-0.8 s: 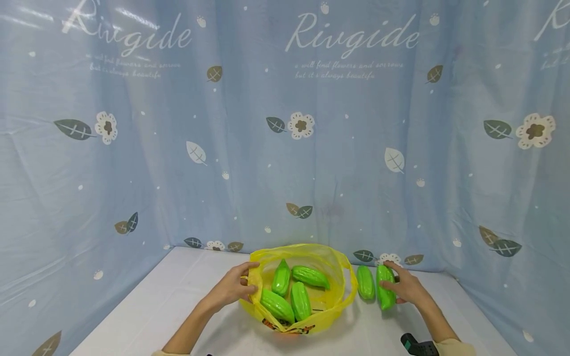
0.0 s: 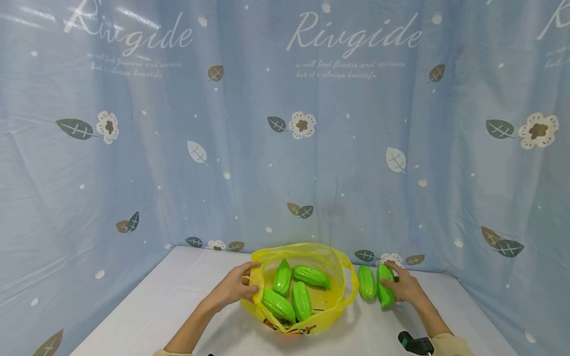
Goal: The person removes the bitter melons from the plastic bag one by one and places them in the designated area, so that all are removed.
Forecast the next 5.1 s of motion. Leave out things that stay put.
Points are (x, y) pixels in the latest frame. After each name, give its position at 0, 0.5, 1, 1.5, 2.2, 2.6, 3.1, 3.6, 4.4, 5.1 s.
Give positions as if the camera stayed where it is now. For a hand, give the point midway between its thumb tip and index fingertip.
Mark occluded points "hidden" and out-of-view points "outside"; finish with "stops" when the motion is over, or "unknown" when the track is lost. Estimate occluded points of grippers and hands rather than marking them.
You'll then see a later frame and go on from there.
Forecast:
right hand: (385, 275) (385, 275) (385, 277) (381, 278) (377, 280) (374, 280) (371, 279) (360, 273) (339, 271) (324, 278)

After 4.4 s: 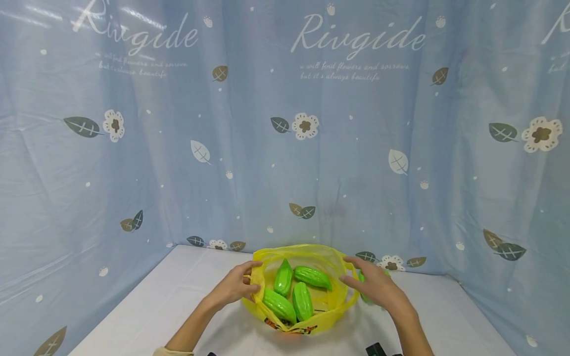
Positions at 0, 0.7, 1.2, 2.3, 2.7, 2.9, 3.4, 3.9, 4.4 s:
right hand: (341, 272) (326, 278) (319, 282) (306, 290) (306, 290) (306, 289) (301, 288) (294, 287) (293, 293)

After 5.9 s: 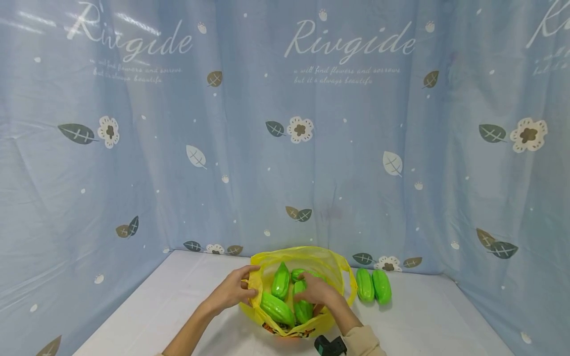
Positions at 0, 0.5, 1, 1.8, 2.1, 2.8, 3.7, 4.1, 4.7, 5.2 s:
green bitter melon: (303, 302) (309, 295) (321, 288) (343, 287) (355, 289) (374, 293) (390, 295) (392, 296) (399, 299) (405, 299)
right hand: (293, 292) (302, 282) (313, 274) (337, 270) (348, 272) (369, 276) (384, 277) (386, 278) (395, 281) (402, 284)

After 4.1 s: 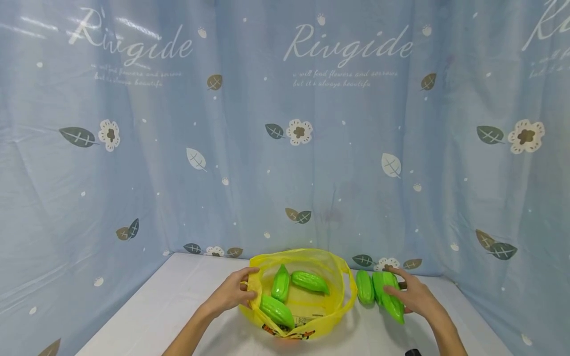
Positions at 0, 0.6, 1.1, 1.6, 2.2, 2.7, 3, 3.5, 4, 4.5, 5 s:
green bitter melon: (392, 298) (399, 300) (404, 300) (404, 297) (403, 295) (401, 294) stops
right hand: (386, 280) (395, 283) (401, 285) (402, 283) (401, 282) (398, 282) (397, 281) (395, 279) (395, 279) (398, 277) (399, 274)

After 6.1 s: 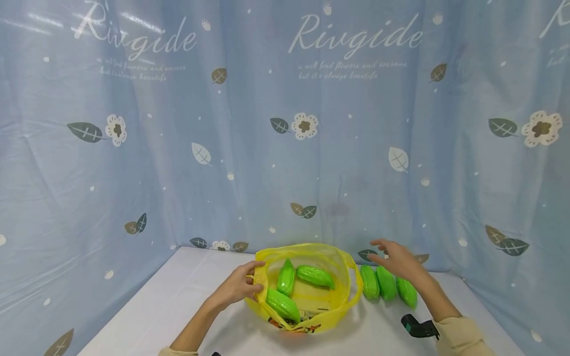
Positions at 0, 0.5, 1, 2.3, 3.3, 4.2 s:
right hand: (368, 254) (349, 251) (333, 253) (307, 274) (300, 276) (307, 278)

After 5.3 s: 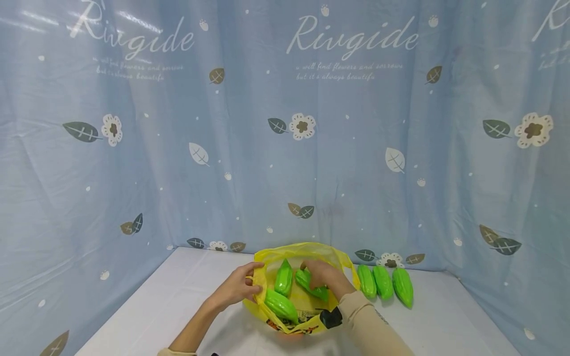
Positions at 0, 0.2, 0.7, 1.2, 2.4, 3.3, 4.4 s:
green bitter melon: (311, 285) (310, 286) (310, 279) (314, 272) (343, 277) (369, 289) (376, 306)
right hand: (304, 282) (304, 281) (303, 274) (309, 265) (338, 268) (366, 278) (373, 295)

